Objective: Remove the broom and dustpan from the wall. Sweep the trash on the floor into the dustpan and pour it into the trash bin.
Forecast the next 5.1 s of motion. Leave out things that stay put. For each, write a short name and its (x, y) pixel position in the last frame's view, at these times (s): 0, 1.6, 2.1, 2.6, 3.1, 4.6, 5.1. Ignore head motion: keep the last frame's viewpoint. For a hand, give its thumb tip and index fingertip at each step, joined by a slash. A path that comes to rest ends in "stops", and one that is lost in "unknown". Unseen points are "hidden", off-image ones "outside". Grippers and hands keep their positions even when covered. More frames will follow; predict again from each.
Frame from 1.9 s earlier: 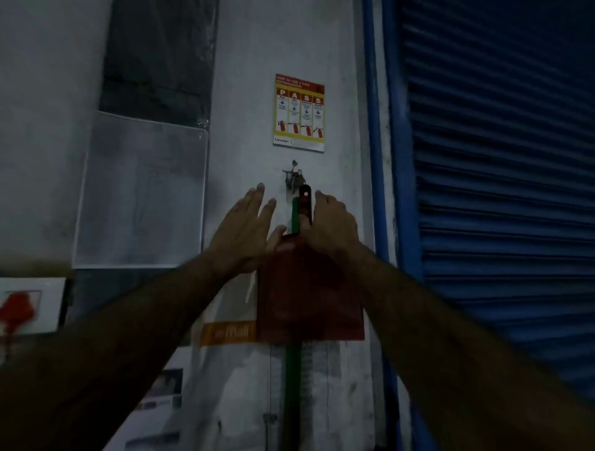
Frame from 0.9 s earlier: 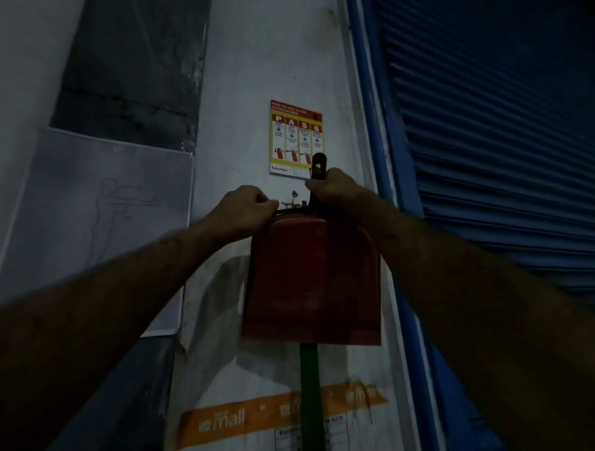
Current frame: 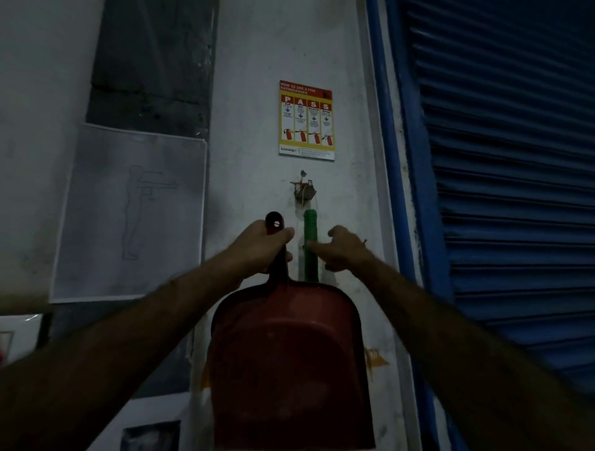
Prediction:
red plastic dustpan: (288, 358) outside hidden hidden hidden hidden hidden
grass broom with green handle: (311, 265) outside hidden hidden hidden hidden hidden
left hand: (290, 227)/(289, 236) outside unknown
right hand: (303, 241)/(329, 237) outside unknown

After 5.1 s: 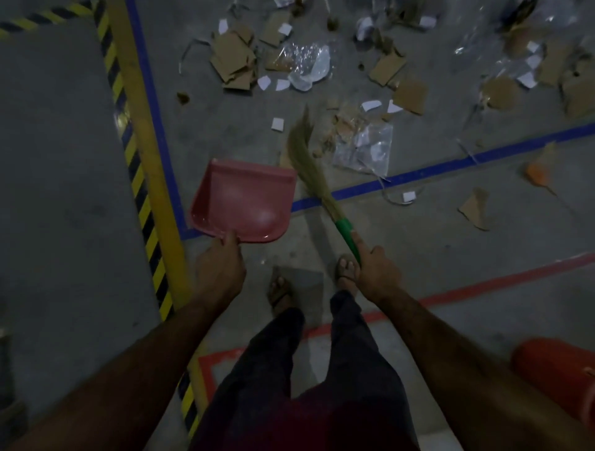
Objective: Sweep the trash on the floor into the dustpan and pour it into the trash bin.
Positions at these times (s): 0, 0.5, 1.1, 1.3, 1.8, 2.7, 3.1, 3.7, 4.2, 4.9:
red plastic dustpan: (244, 202) (237, 209) (276, 221) (255, 210) (225, 234) (209, 246) (220, 233) (189, 202) (213, 154) (221, 125)
grass broom with green handle: (343, 225) (346, 250) (397, 214) (399, 216) (316, 286) (317, 287) (376, 225) (277, 223) (347, 161) (359, 141)
flat clear plastic bag: (363, 147) (363, 147) (373, 149) (384, 142) stops
torn cardboard scrap: (289, 158) (289, 158) (304, 144) (314, 111) (312, 108) (312, 108) (312, 108) (312, 108) (334, 84) (351, 65)
crumpled clear plastic wrapper: (308, 64) (308, 64) (308, 64) (308, 64) (308, 64) (308, 64) (308, 64) (308, 64) (318, 50) (324, 45)
left hand: (234, 252)/(231, 244) (243, 253)/(235, 247) (272, 254)/(270, 249) (256, 242)/(251, 240) (223, 268)/(216, 264) (204, 278)/(200, 273) (214, 265)/(210, 261) (184, 233)/(182, 228) (207, 185)/(205, 180) (213, 155)/(210, 149)
right hand: (354, 259)/(356, 230) (370, 275)/(360, 249) (410, 231)/(408, 212) (412, 241)/(415, 220) (329, 299)/(326, 283) (334, 303)/(324, 284) (385, 248)/(390, 228) (292, 234)/(284, 219) (356, 185)/(359, 164) (362, 164)/(372, 145)

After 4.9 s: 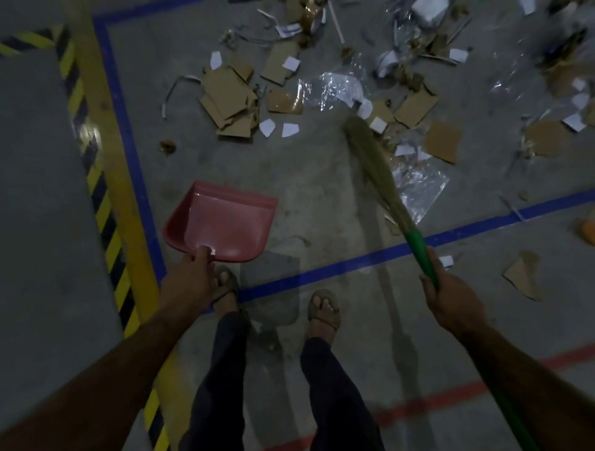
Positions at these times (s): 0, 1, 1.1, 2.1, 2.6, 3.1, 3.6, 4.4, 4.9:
red plastic dustpan: (222, 223) (99, 229) (82, 229) (145, 162) (149, 139) (162, 137) (95, 135) (114, 14) outside
grass broom with green handle: (414, 238) (299, 223) (270, 221) (322, 172) (278, 215) (370, 211) (188, 136) (308, 91) (157, 88)
stack of cardboard pieces: (229, 100) (229, 100) (229, 100) (269, 68) (271, 58) (271, 58) (271, 58) (321, 7) outside
crumpled clear plastic wrapper: (341, 91) (341, 91) (341, 91) (339, 70) (346, 62) (346, 62) (346, 62) hidden hidden
left hand: (212, 268)/(206, 258) (83, 286)/(88, 269) (65, 284)/(70, 267) (130, 205)/(129, 192) (132, 178)/(130, 172) (145, 173)/(143, 166) (81, 180)/(80, 166) (93, 46)/(95, 44) (6, 21)/(7, 10)
right hand: (422, 274)/(433, 245) (313, 266)/(303, 227) (282, 265)/(281, 227) (318, 195)/(336, 175) (280, 253)/(288, 225) (370, 247)/(383, 221) (205, 160)/(200, 138) (299, 113)/(322, 98) (162, 117)/(163, 90)

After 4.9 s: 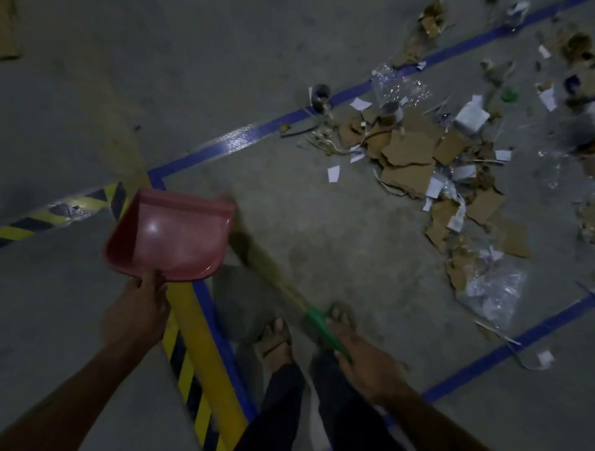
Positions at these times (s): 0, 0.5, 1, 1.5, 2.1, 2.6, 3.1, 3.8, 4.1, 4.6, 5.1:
red plastic dustpan: (172, 236) (209, 223) (274, 152) (255, 95) (225, 100) (227, 39) (197, 2) outside outside outside outside
grass broom with green handle: (315, 316) (343, 236) (449, 221) (341, 215) (359, 158) (398, 158) (267, 120) (368, 64) (402, 67) (353, 1) outside
stack of cardboard pieces: (408, 158) (408, 158) (430, 139) (417, 149) (417, 149) (430, 148) (423, 161) stops
small tape roll: (320, 97) (320, 97) (320, 97) (320, 97) (320, 97) (386, 50) (388, 64) (388, 64) (431, 72) (454, 90) (454, 90)
left hand: (162, 292)/(158, 277) (198, 268)/(196, 259) (259, 190)/(256, 182) (241, 139)/(236, 133) (208, 131)/(207, 128) (204, 71)/(205, 66) (174, 33)/(176, 29) outside outside outside outside
right hand: (335, 354)/(326, 321) (345, 260)/(355, 240) (452, 251)/(465, 231) (353, 248)/(357, 216) (352, 176)/(369, 165) (386, 184)/(409, 172) (282, 133)/(285, 121) (362, 78)/(379, 74) (384, 76)/(401, 80) outside/(347, 23) outside

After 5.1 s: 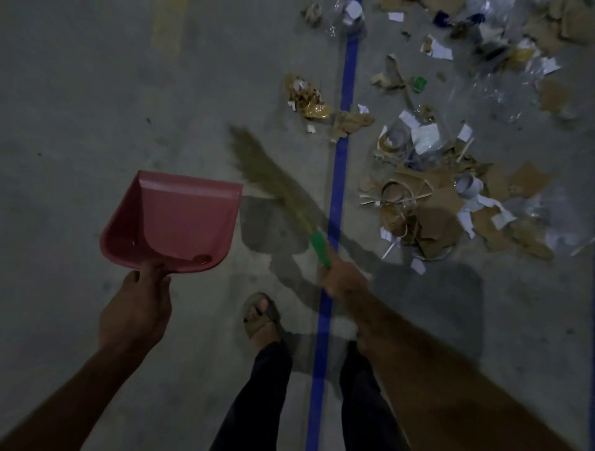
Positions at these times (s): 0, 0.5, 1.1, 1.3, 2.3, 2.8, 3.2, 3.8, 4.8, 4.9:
red plastic dustpan: (173, 222) (186, 157) (197, 75) (243, 44) outside outside outside outside outside outside
grass broom with green handle: (318, 241) (358, 260) (289, 134) (339, 137) (299, 65) (350, 33) (411, 72) outside outside outside
small green plastic scrap: (418, 85) (418, 85) (418, 85) (418, 85) (418, 85) (418, 85) (439, 82) (471, 84) stops
crumpled brown tape wad: (307, 99) (307, 99) (307, 99) (343, 98) hidden hidden hidden hidden hidden hidden
crumpled white and clear wrapper: (351, 14) (351, 14) (351, 14) (351, 14) (351, 14) (365, 21) (433, 61) hidden hidden hidden
dark blue wrapper: (456, 20) (456, 20) (456, 20) (456, 20) (456, 20) (456, 20) (456, 20) (456, 20) outside outside
left hand: (167, 280)/(163, 269) (180, 214)/(175, 205) (185, 123)/(182, 115) (226, 87)/(224, 82) outside outside outside outside outside outside
right hand: (323, 265)/(326, 244) (368, 298)/(375, 267) (288, 157)/(301, 139) (335, 157)/(350, 146) (300, 86)/(308, 72) (338, 43)/(353, 48) (395, 79)/(415, 83) outside outside outside

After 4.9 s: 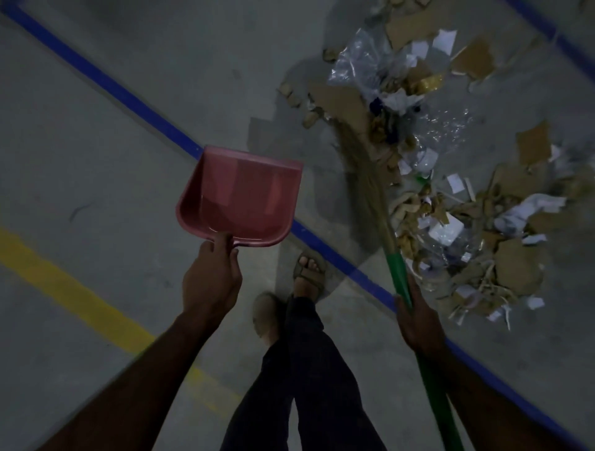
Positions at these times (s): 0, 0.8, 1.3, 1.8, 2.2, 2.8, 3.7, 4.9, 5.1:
red plastic dustpan: (242, 197) (267, 128) (284, 102) (203, 56) (202, 35) outside outside outside outside
grass broom with green handle: (395, 261) (423, 263) (420, 298) (267, 173) (332, 175) (337, 205) (363, 239) (342, 116) (305, 22)
dark blue wrapper: (383, 119) (392, 110) (402, 98) (388, 80) (405, 117) (467, 133) stops
large pointed cardboard piece: (339, 104) (345, 99) (345, 99) (345, 99) (384, 130) (426, 146) stops
crumpled clear plastic bag: (359, 61) (359, 61) (359, 61) (359, 61) (377, 76) (423, 64) (451, 27) (441, 3) outside
left hand: (235, 250)/(231, 239) (251, 184)/(248, 173) (255, 151)/(255, 141) (178, 111)/(176, 102) (171, 85)/(173, 74) (215, 22)/(216, 11) (279, 24)/(282, 12) outside outside
right hand: (397, 296)/(410, 271) (423, 295)/(439, 272) (412, 342)/(436, 316) (275, 203)/(282, 176) (321, 188)/(341, 184) (316, 237)/(344, 223) (344, 271)/(372, 255) (313, 122)/(344, 136) (280, 50)/(310, 25)

